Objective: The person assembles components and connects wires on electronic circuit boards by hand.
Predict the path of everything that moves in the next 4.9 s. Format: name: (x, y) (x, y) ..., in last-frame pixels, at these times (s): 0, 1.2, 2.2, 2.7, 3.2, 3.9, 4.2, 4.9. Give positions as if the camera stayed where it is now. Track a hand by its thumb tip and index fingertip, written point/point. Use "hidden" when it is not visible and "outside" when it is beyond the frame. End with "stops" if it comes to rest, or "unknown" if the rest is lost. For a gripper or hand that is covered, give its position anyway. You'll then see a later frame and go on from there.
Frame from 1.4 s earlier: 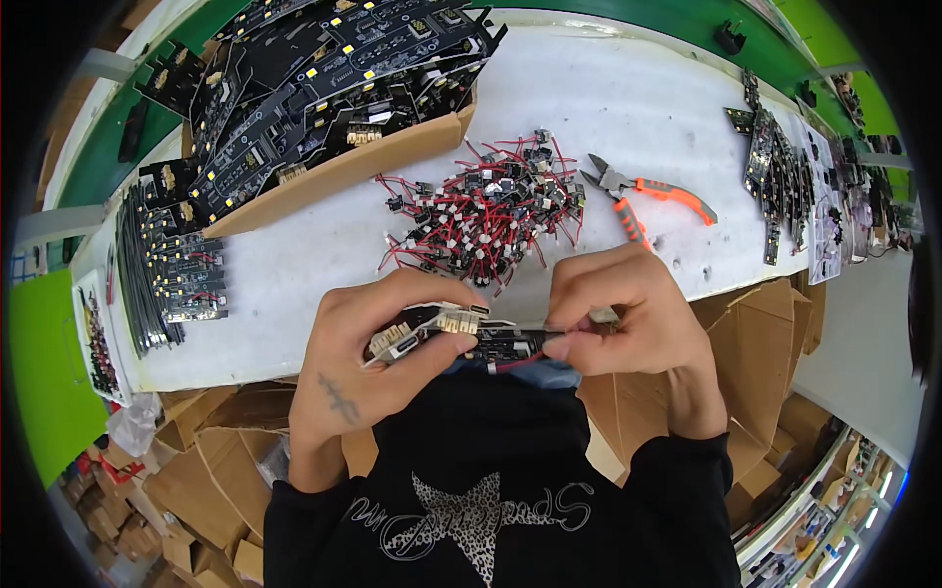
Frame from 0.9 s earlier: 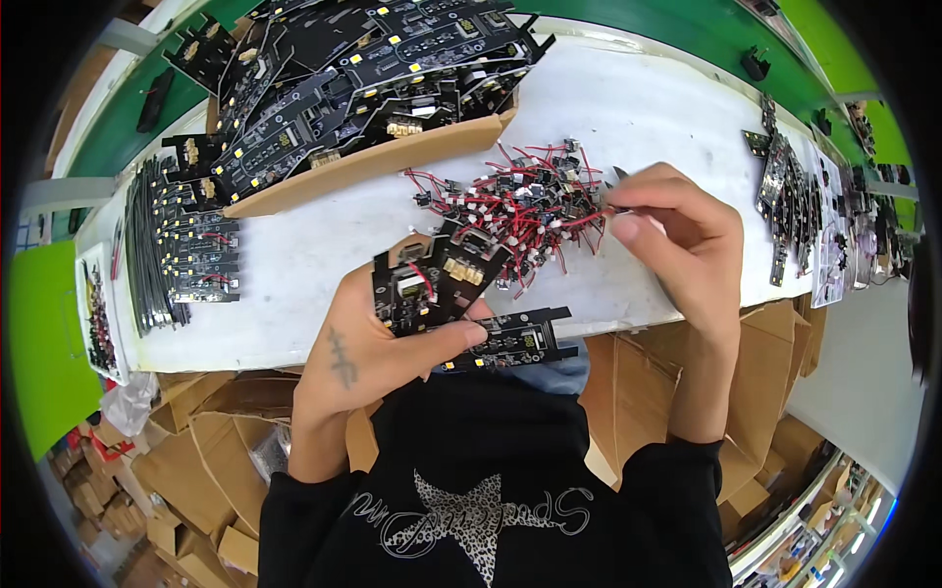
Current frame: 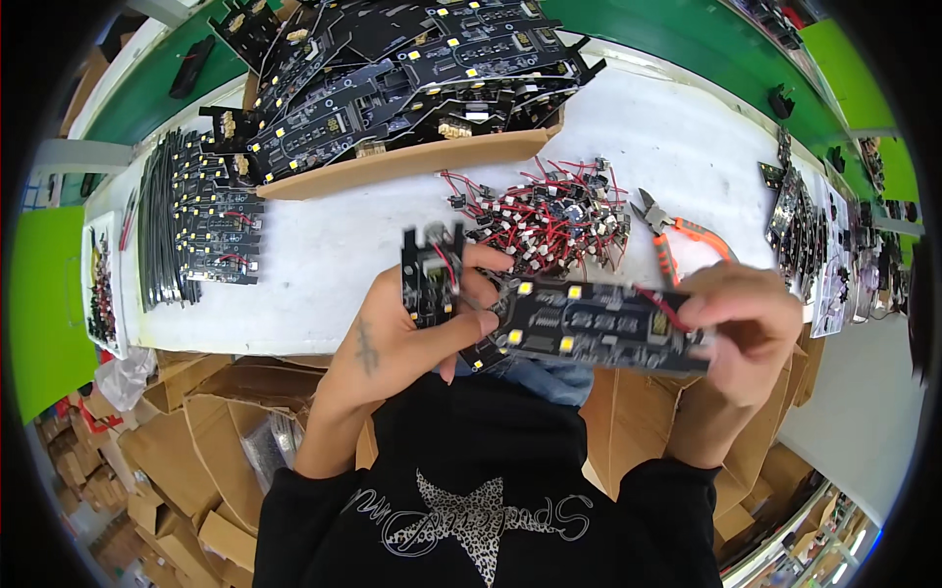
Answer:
black LED circuit board: (483, 353) (536, 299) (534, 323) (465, 409) (461, 416) (525, 278) (532, 262) hidden
black LED circuit board: (596, 323) (527, 338) (525, 362) (511, 383) (518, 412) (525, 329) (526, 314) outside
bunch of black circuit boards: (431, 276) (412, 293) (434, 293) (496, 339) (516, 368) (417, 297) (413, 289) (393, 262)
red wire with connector: (662, 306) (563, 338) (662, 254) hidden hidden hidden hidden hidden
red wire with connector: (445, 262) (431, 291) (449, 288) (527, 345) (553, 372) hidden hidden hidden
left hand: (481, 324)/(501, 269) (498, 354)/(493, 319) (499, 372)/(493, 336) (515, 404)/(516, 369) (509, 424)/(500, 386) (496, 362)/(492, 319) (501, 342)/(488, 281) (441, 277)/(445, 232)
right hand: (697, 358)/(680, 306) (596, 372)/(603, 358) (644, 275)/(641, 240) (565, 357)/(558, 325) (571, 381)/(567, 369) (629, 288)/(622, 195) (561, 315)/(549, 224) outside

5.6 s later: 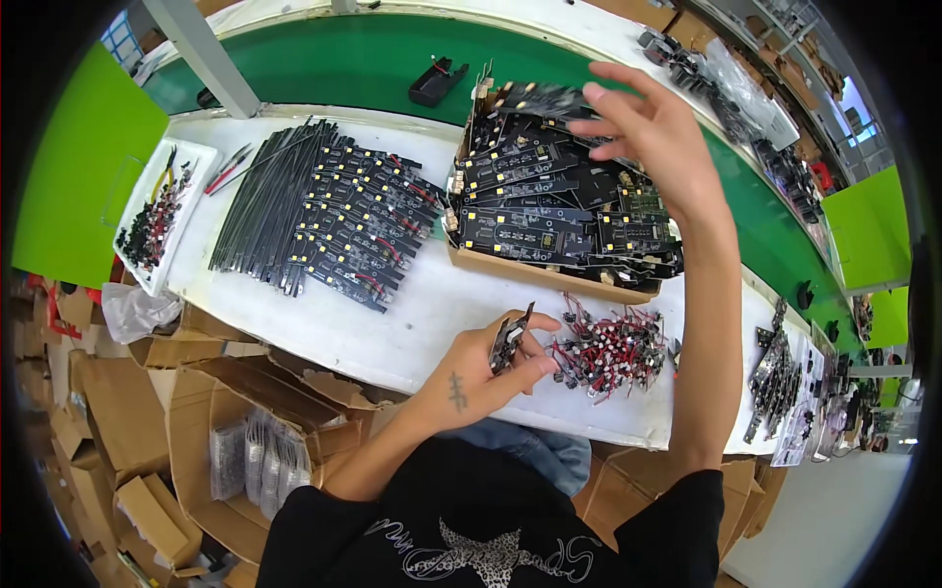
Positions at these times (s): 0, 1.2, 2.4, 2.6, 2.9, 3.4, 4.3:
left hand: (547, 367)/(552, 335) (697, 121)/(659, 114) (679, 550)/(711, 543) (657, 517)/(697, 504) (577, 486)/(612, 463) (584, 493)/(621, 473) (572, 485)/(608, 465)
right hand: (598, 88)/(592, 76) (760, 309)/(746, 292) (766, 344)/(788, 351) (754, 345)/(787, 345) (755, 348)/(786, 334) (763, 348)/(785, 338) (776, 361)/(792, 347)

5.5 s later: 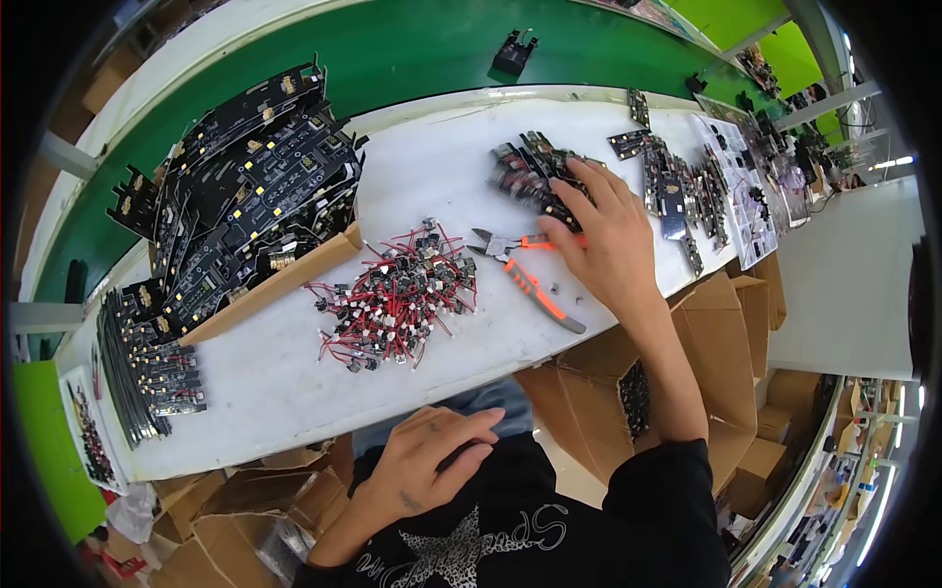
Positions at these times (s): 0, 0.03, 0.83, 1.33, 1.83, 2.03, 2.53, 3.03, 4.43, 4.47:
black LED circuit board: hidden hidden (465, 317) (399, 389) (418, 436) (422, 434) (427, 447) (400, 433) hidden hidden
red wire with connector: hidden hidden hidden (412, 388) (447, 442) (447, 443) (450, 472) (452, 254) hidden hidden
left hand: (481, 450)/(498, 413) (482, 449)/(499, 412) (495, 426)/(433, 303) (390, 401)/(399, 353) (408, 450)/(411, 432) (410, 450)/(412, 435) (423, 460)/(429, 449) (385, 439)/(411, 418) (224, 217)/(240, 173) (225, 230)/(243, 182)
right hand: (556, 222)/(563, 180) (552, 223)/(560, 180) (479, 336)/(486, 289) (466, 385)/(452, 340) (469, 450)/(463, 421) (464, 445)/(470, 423) (469, 453)/(472, 438) (475, 269)/(468, 252) (564, 209)/(594, 170) (556, 207)/(589, 164)

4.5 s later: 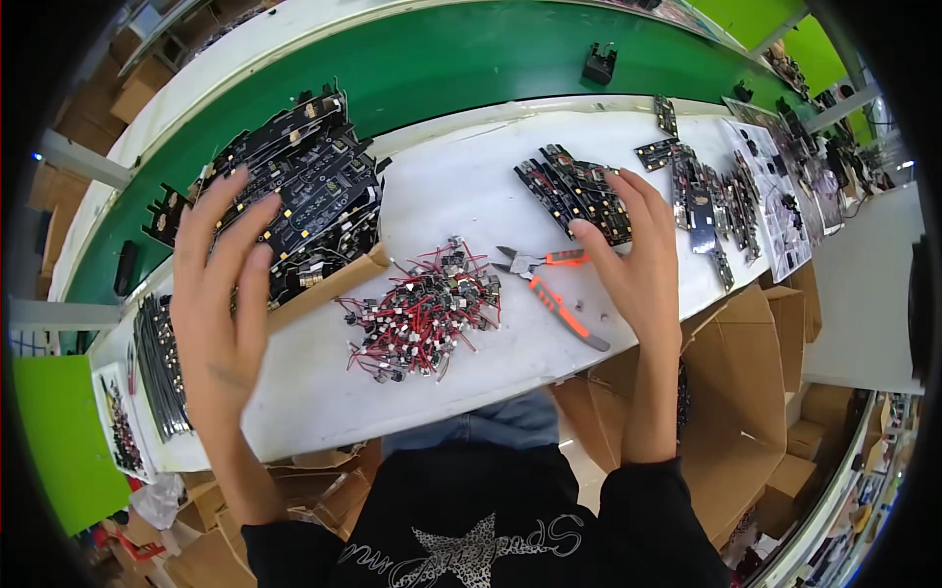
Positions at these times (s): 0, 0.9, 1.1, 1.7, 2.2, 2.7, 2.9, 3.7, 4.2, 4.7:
black LED circuit board: hidden (496, 289) (489, 338) (473, 338) (489, 361) (447, 356) (425, 353) (414, 339) (445, 402) (457, 461)
black LED circuit board: hidden (431, 289) (415, 294) (356, 318) (380, 333) (348, 331) (331, 343) (331, 365) (390, 405) (425, 441)
red wire with connector: hidden hidden hidden (502, 372) (505, 390) (509, 400) hidden hidden hidden hidden
red wire with connector: hidden hidden hidden (346, 305) (373, 318) (337, 323) (319, 330) (329, 357) (408, 403) (444, 450)
left hand: (263, 245)/(279, 201) (465, 367)/(467, 264) (425, 334)/(446, 271) (431, 342)/(390, 289) (437, 359)/(405, 291) (399, 357)/(372, 295) (381, 360)/(353, 303) (353, 372)/(354, 330) (410, 426)/(425, 417) (423, 472)/(428, 456)
right hand: (589, 225)/(623, 180) (500, 343)/(474, 316) (496, 380)/(461, 358) (559, 389)/(550, 352) (527, 405)/(537, 395) (519, 402)/(506, 392) (525, 345)/(515, 327) (465, 355)/(453, 298) (454, 383)/(431, 357) (467, 445)/(476, 430)

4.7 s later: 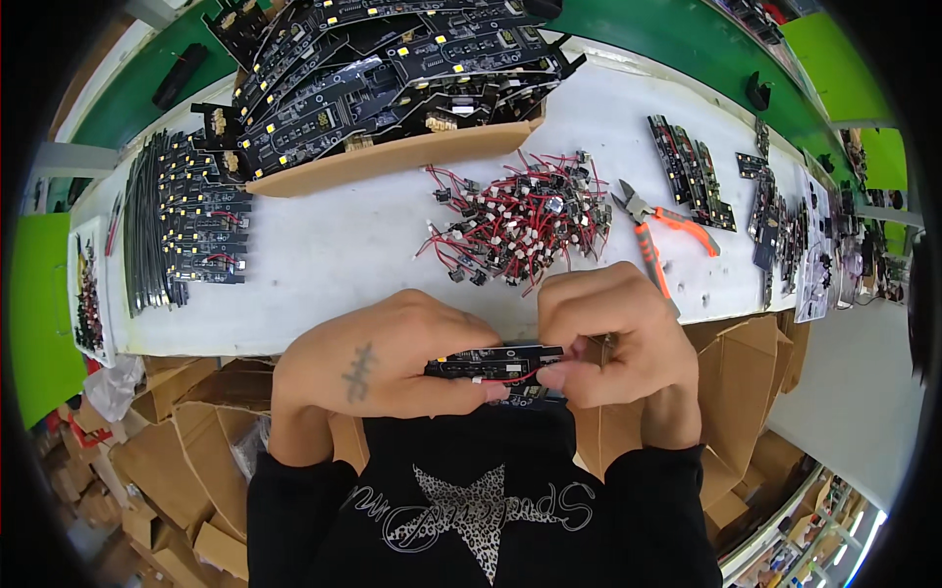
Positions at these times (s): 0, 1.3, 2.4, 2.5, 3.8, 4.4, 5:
stack of wired circuit boards: (689, 172) (689, 172) (689, 172) (689, 172) (629, 143) (567, 278) (528, 295)
black LED circuit board: (527, 394) (397, 166) hidden hidden hidden hidden hidden
black LED circuit board: (495, 363) (313, 160) hidden hidden hidden hidden hidden
black LED circuit board: hidden hidden hidden hidden hidden (661, 336) (623, 309)
red wire with connector: hidden hidden hidden hidden hidden (557, 265) (531, 299)
left hand: (484, 402)/(489, 382) (361, 192)/(323, 131) outside outside (596, 402)/(625, 391) (580, 293)/(600, 231) (582, 345)/(568, 276)
right hand: (548, 376)/(564, 362) (623, 211)/(634, 179) (635, 217)/(647, 188) (666, 216)/(685, 191) (630, 173)/(644, 144) (595, 339)/(653, 266) (640, 315)/(668, 265)

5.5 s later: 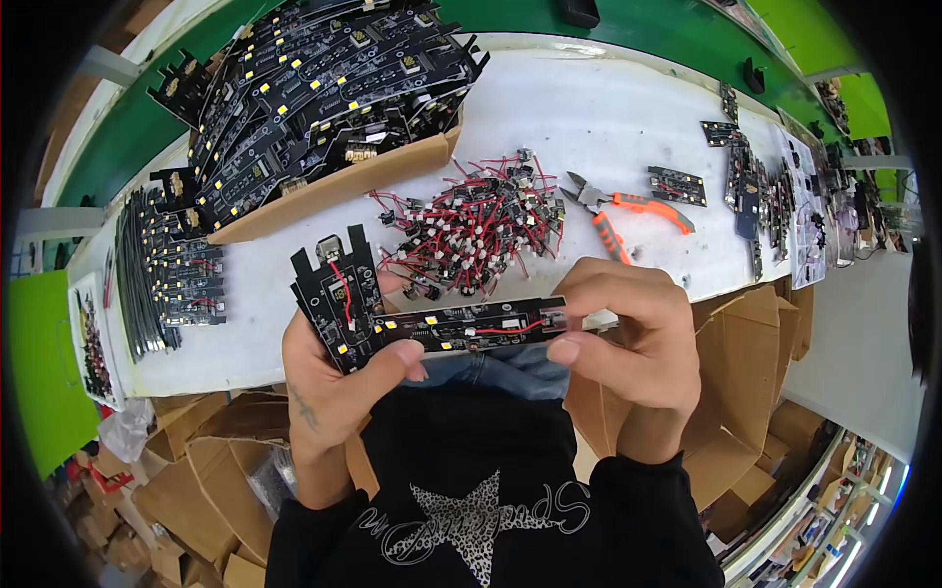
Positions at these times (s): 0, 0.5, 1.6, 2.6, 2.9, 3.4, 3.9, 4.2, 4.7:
stack of wired circuit boards: (327, 306) (329, 318) (323, 320) (305, 315) (302, 312) (307, 319) (260, 309) (264, 324) (283, 321)
black LED circuit board: (471, 326) (465, 360) (465, 344) (475, 273) (396, 19) (236, 45) hidden hidden hidden
black LED circuit board: (350, 294) (363, 309) (365, 304) (356, 284) (356, 297) (367, 297) (338, 302) (355, 333) (390, 347)
red wire with connector: (508, 329) (505, 377) hidden hidden hidden hidden hidden hidden hidden
red wire with connector: (344, 291) (361, 298) (365, 290) (360, 271) (357, 272) (371, 273) (341, 291) (387, 326) (482, 350)
left hand: (409, 349)/(390, 279) (400, 368)/(391, 299) (400, 360)/(389, 293) (377, 317)/(378, 273) (330, 301)/(375, 276) (345, 305)/(381, 288) (324, 309)/(354, 296) (344, 332)/(356, 321) (363, 351)/(371, 339)
right hand: (547, 354)/(560, 322) (538, 377)/(549, 364) (567, 190)/(556, 156) (524, 262)/(522, 205) outside outside (350, 246)/(362, 224) (415, 311)/(431, 291) (501, 326)/(485, 310)

